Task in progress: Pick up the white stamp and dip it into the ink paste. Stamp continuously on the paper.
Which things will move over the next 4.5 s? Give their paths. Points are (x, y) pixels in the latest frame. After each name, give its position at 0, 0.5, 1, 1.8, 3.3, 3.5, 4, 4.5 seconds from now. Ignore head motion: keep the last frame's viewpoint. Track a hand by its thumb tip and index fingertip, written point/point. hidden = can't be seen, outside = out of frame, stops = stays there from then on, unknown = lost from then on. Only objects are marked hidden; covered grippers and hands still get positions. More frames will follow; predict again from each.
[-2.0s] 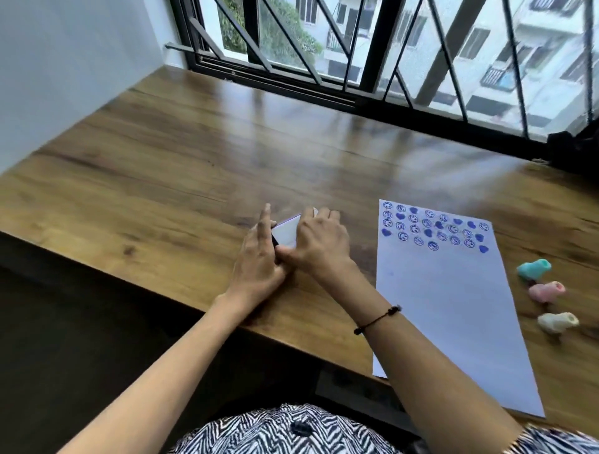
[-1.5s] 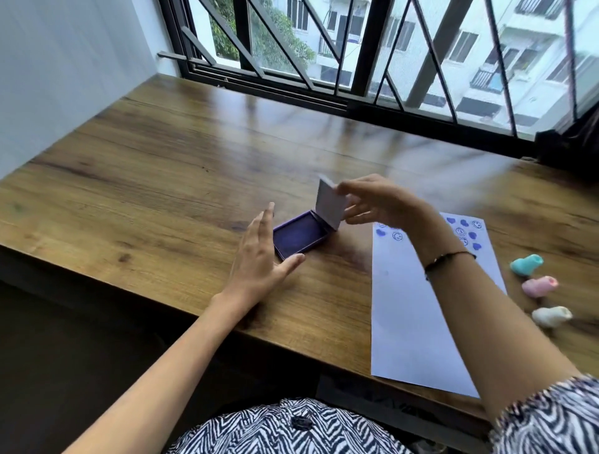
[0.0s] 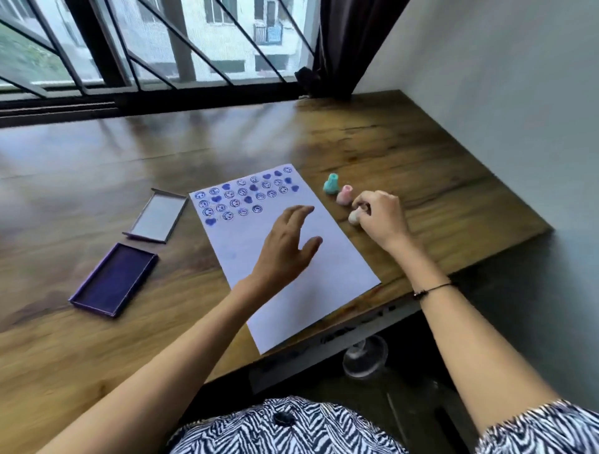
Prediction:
white stamp: (356, 216) (232, 219) (75, 293) (98, 288) (268, 192) (267, 196) stops
white stamp cap: hidden (229, 220) (82, 291) (65, 306) (249, 209) stops
left hand: (319, 233)/(311, 200) (229, 221)/(223, 213) (89, 293)/(80, 289) (63, 302)/(63, 300) (252, 210)/(249, 209) stops
right hand: (358, 209)/(354, 203) (242, 213)/(240, 213) (103, 273)/(86, 281) (116, 272)/(105, 274) (275, 189)/(269, 188) (273, 190)/(267, 190) (274, 194)/(267, 196) (272, 195)/(266, 196)

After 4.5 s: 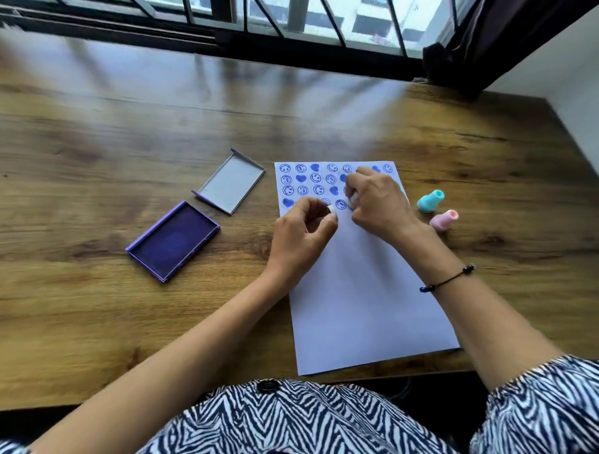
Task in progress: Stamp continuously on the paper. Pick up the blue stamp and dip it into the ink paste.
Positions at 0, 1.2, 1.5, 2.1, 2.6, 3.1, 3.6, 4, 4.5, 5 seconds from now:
white stamp: (354, 199) (374, 210) (391, 217) (427, 175) stops
blue stamp: (431, 200) (431, 200) (431, 200) (431, 200) (422, 195) (285, 193) (165, 236) (162, 243) (244, 196) (383, 195)
white stamp cap: (331, 210) (360, 211) (380, 217) hidden hidden hidden hidden hidden hidden hidden
blue stamp cap: hidden hidden hidden hidden hidden (275, 197) (117, 264) (122, 260) (182, 228) (358, 202)
left hand: (334, 211)/(330, 206) (358, 211)/(365, 206) (377, 213)/(384, 210) (405, 176)/(418, 174) (394, 191)/(403, 187) (275, 196)/(280, 194) (114, 258)/(120, 257) (120, 257)/(123, 250) (179, 226)/(184, 222) (358, 207)/(354, 205)
right hand: (358, 195)/(350, 194) (365, 208)/(372, 204) (383, 211)/(393, 211) (435, 169)/(432, 166) (427, 188)/(427, 182) (283, 196)/(280, 189) (168, 228)/(156, 228) (167, 237)/(154, 232) (242, 203)/(233, 193) (382, 197)/(380, 190)

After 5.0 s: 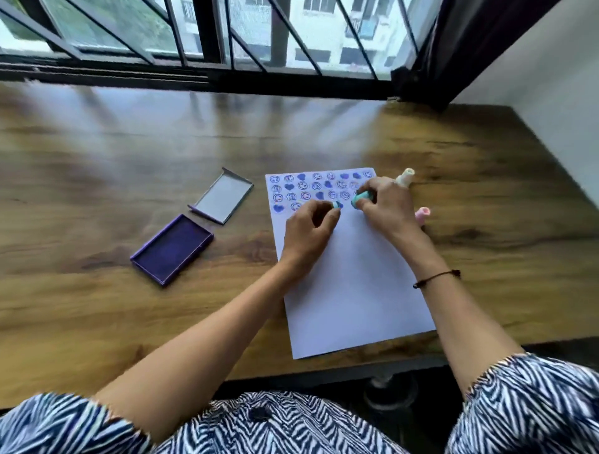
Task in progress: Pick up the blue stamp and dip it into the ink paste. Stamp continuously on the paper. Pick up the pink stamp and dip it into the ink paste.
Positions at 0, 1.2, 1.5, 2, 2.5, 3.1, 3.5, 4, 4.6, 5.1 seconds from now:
blue stamp: (361, 198) (351, 199) (377, 184) (354, 209) (360, 203) (416, 196) stops
pink stamp: (422, 215) (422, 215) (422, 215) (422, 215) (422, 215) (422, 215) (412, 224) (282, 209) (152, 255) (151, 259)
blue stamp cap: (336, 205) (333, 206) (333, 204) (341, 211) (349, 204) hidden hidden hidden hidden hidden
pink stamp cap: hidden hidden hidden hidden hidden hidden hidden (279, 210) (109, 260) (117, 262)
left hand: (336, 209)/(334, 208) (335, 210)/(332, 206) (334, 209)/(332, 205) (340, 214)/(348, 214) (346, 202)/(354, 211) (382, 189)/(391, 199) (377, 207)/(387, 213) (285, 203)/(290, 205) (104, 256)/(115, 255) (110, 258)/(115, 254)
right hand: (360, 200)/(358, 194) (355, 197)/(347, 196) (372, 191)/(366, 182) (351, 209)/(351, 201) (358, 204)/(356, 198) (421, 191)/(420, 185) (409, 217)/(417, 214) (284, 203)/(289, 204) (156, 245)/(153, 247) (161, 248)/(155, 248)

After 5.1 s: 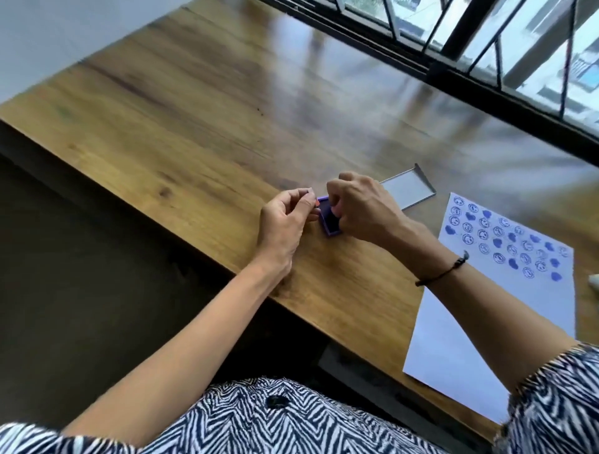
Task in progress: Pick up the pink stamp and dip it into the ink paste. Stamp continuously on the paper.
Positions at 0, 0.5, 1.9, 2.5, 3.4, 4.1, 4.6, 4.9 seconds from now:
pink stamp: (336, 210) (420, 213) (554, 278) (561, 286) (574, 300) outside outside outside
pink stamp cap: (314, 198) (360, 192) (515, 271) (516, 274) (540, 286) hidden hidden hidden
left hand: (312, 191)/(316, 191) (359, 188)/(364, 192) (516, 276)/(514, 272) (518, 279)/(520, 274) (544, 286)/(554, 289) (569, 305)/(576, 314) (587, 311)/(592, 319) (525, 255)/(529, 261)
right hand: (342, 204)/(338, 203) (401, 206)/(405, 205) (562, 275)/(549, 269) (559, 278)/(546, 274) (556, 289)/(572, 294) (597, 316)/(598, 314) outside outside

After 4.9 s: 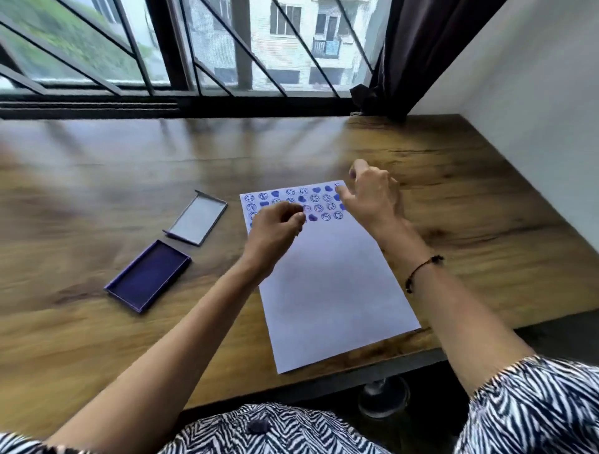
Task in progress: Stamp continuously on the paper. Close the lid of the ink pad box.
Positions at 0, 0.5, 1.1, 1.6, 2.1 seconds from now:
ink pad lid: (197, 218) (198, 213) (194, 188) (138, 232) (142, 282)
left hand: (301, 213)/(306, 216) (205, 235)/(176, 216) (198, 225)/(166, 185) (160, 282)/(74, 219) (151, 333)/(51, 269)
right hand: (341, 181)/(354, 177) (212, 204)/(217, 196) (208, 154)/(197, 188) (136, 246)/(162, 234) (135, 320)/(158, 272)

